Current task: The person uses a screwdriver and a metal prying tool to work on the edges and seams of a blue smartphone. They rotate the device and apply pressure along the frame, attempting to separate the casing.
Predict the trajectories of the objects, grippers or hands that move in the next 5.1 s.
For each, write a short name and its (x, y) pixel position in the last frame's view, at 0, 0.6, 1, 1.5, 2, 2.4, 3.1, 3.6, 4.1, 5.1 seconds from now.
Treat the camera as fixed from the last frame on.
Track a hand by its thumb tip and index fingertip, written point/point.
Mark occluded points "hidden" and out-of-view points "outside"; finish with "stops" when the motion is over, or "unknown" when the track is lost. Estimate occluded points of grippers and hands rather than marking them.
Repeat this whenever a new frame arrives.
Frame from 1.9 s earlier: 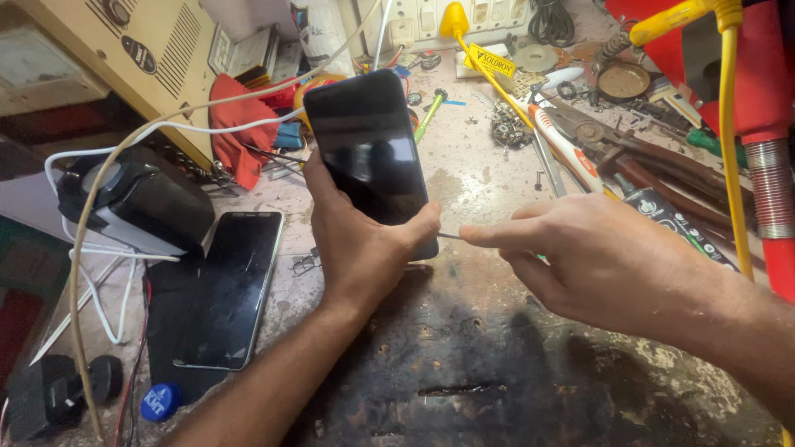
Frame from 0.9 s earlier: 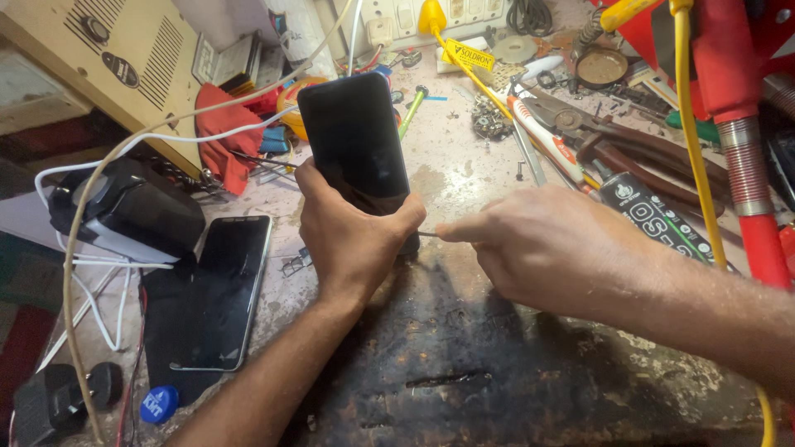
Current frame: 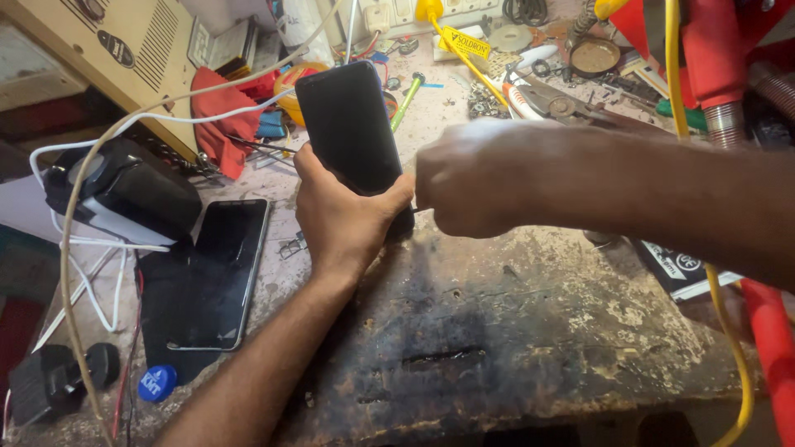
blue smartphone: (353, 143) (353, 146) (358, 144) (356, 142) (350, 147) (350, 148) (344, 143) (351, 144) (366, 145) (255, 129)
green-handled screwdriver: (420, 209) (444, 212) (441, 202) (474, 187) (508, 171) (513, 167) (449, 174) (410, 179) (448, 183) (448, 183)
dark metal tweezers: (265, 147) (265, 147) (265, 147) (265, 147) (265, 147) (265, 147) (265, 147) (265, 147) (265, 147) (379, 192)
left hand: (412, 172)/(329, 146) (406, 174)/(325, 147) (409, 176)/(327, 145) (408, 175)/(326, 146) (401, 172)/(320, 152) (401, 175)/(320, 155) (400, 172)/(316, 146) (404, 178)/(318, 136) (413, 183)/(331, 136) (301, 140)/(256, 120)
right hand: (456, 200)/(454, 204) (465, 218)/(412, 203) (449, 215)/(403, 213) (462, 234)/(450, 213) (405, 239)/(455, 198) (407, 238)/(450, 196) (436, 163)/(427, 157) (434, 173)/(428, 158) (485, 435)/(473, 421) (333, 148)/(345, 143)

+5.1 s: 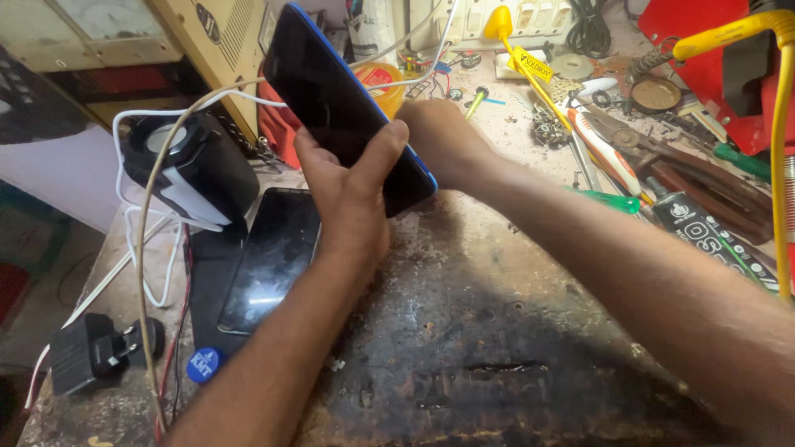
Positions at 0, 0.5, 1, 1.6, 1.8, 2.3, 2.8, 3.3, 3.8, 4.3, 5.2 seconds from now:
blue smartphone: (348, 112) (385, 130) (390, 138) (396, 148) (402, 152) (418, 161) (423, 164) (421, 168) (434, 168) (430, 169) (425, 171)
dark metal tweezers: (443, 195) (506, 228) (512, 222) (546, 174) (545, 164) (568, 163) (554, 153) (558, 228) (503, 193) (541, 190) (572, 212)
left hand: (396, 129)/(344, 104) (432, 156)/(382, 125) (426, 159)/(387, 134) (444, 162)/(396, 142) (453, 167)/(396, 148) (464, 176)/(409, 158) (468, 182)/(415, 162) (465, 184)/(418, 166) (486, 190)/(404, 167) (474, 187)/(439, 174) (455, 177)/(446, 186)
right hand: (394, 144)/(404, 141) (513, 245)/(489, 221) (508, 248)/(497, 221) (538, 170)/(537, 203) (538, 191)/(520, 214) (517, 202)/(509, 204) (510, 208)/(533, 157) (491, 244)/(526, 213) (479, 240)/(494, 216) (484, 236)/(497, 220) (488, 246)/(505, 224)

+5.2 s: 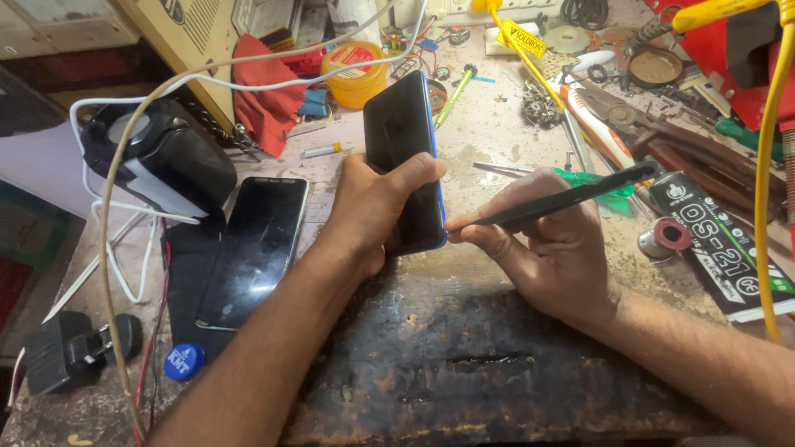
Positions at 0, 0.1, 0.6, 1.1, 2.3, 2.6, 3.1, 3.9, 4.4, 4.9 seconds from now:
dark metal tweezers: (555, 199) (555, 197) (573, 189) (536, 167) (530, 142) (535, 153) (535, 228) (505, 203) (533, 199) (514, 171)
left hand: (436, 164)/(429, 174) (436, 163)/(429, 173) (442, 159)/(394, 152) (445, 166)/(369, 137) (441, 167)/(364, 138) (440, 165)/(362, 137) (439, 163)/(364, 148) stops
right hand: (471, 236)/(488, 212) (470, 235)/(490, 211) (480, 228)/(500, 201) (469, 225)/(480, 204) (504, 164)/(486, 176) (484, 199)/(493, 178) (461, 245)/(472, 232) (455, 234)/(464, 227) (456, 233)/(461, 223) (462, 224)/(462, 201)

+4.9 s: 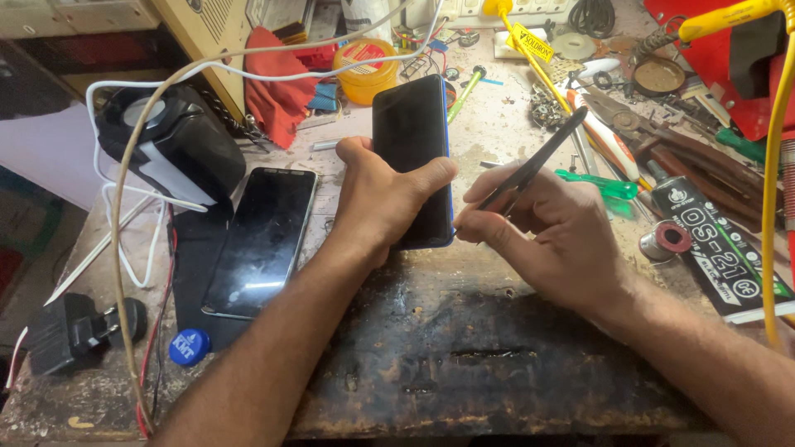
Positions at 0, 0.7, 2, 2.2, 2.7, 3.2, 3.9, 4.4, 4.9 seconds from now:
blue smartphone: (414, 158) (375, 134) (355, 118) (355, 119) (363, 123) (423, 175) (426, 233) stops
dark metal tweezers: (525, 171) (561, 203) (569, 154) (563, 153) (566, 138) (540, 144) hidden hidden hidden
left hand: (448, 167)/(375, 146) (424, 135)/(357, 136) (397, 125)/(348, 112) (395, 122)/(347, 112) (397, 126)/(356, 114) (456, 194)/(383, 151) (395, 222)/(389, 168) outside (185, 405)/(132, 417)
right hand: (472, 221)/(473, 198) (491, 199)/(503, 197) (548, 149)/(538, 154) (540, 156)/(531, 134) (532, 161)/(518, 155) (532, 192)/(534, 155) (475, 247)/(448, 194) stops

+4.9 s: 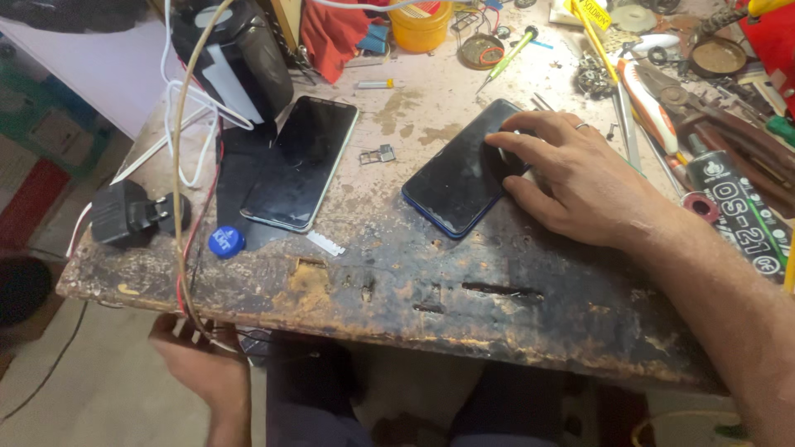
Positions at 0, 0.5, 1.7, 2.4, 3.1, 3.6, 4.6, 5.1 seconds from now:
left hand: (222, 310)/(176, 312) (236, 301)/(192, 290) (183, 309)/(169, 300) (186, 314)/(177, 311) (251, 315)/(242, 315) (287, 317)/(279, 291) (282, 319)/(271, 309) (296, 315)/(284, 299)

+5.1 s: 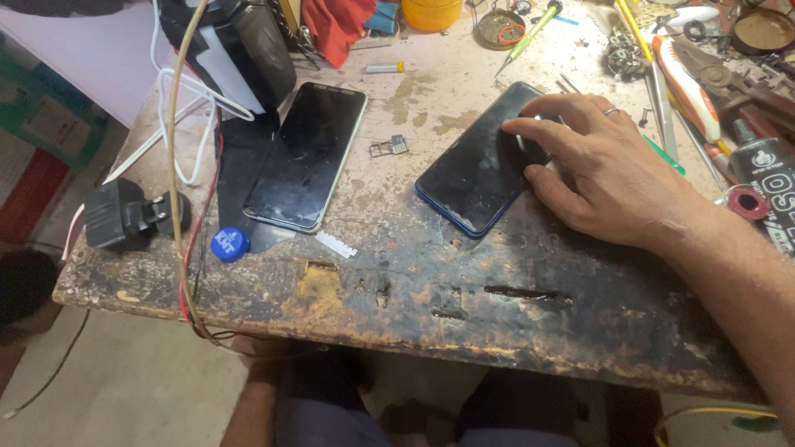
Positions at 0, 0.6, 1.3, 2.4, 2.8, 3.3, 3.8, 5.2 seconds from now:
blue smartphone: (482, 159) (482, 159) (482, 159) (482, 159) (482, 159) (506, 155) (503, 145) (485, 171)
silver metal tweezers: hidden hidden (194, 381) (457, 248) (613, 182) (706, 20) (733, 29) (636, 127)
left hand: (300, 308)/(289, 292) (294, 316)/(278, 305) (149, 414)/(168, 407) (382, 277)/(402, 252) (467, 176)/(434, 122) (538, 180)/(475, 107) (551, 155)/(492, 86) (555, 166)/(464, 132)
right hand: (533, 171)/(512, 126) (531, 171)/(512, 125) (536, 172)/(514, 126) (580, 237)/(534, 209) (628, 175)/(607, 173) (655, 75)/(675, 35) (690, 42)/(698, 23) (579, 118)/(591, 99)

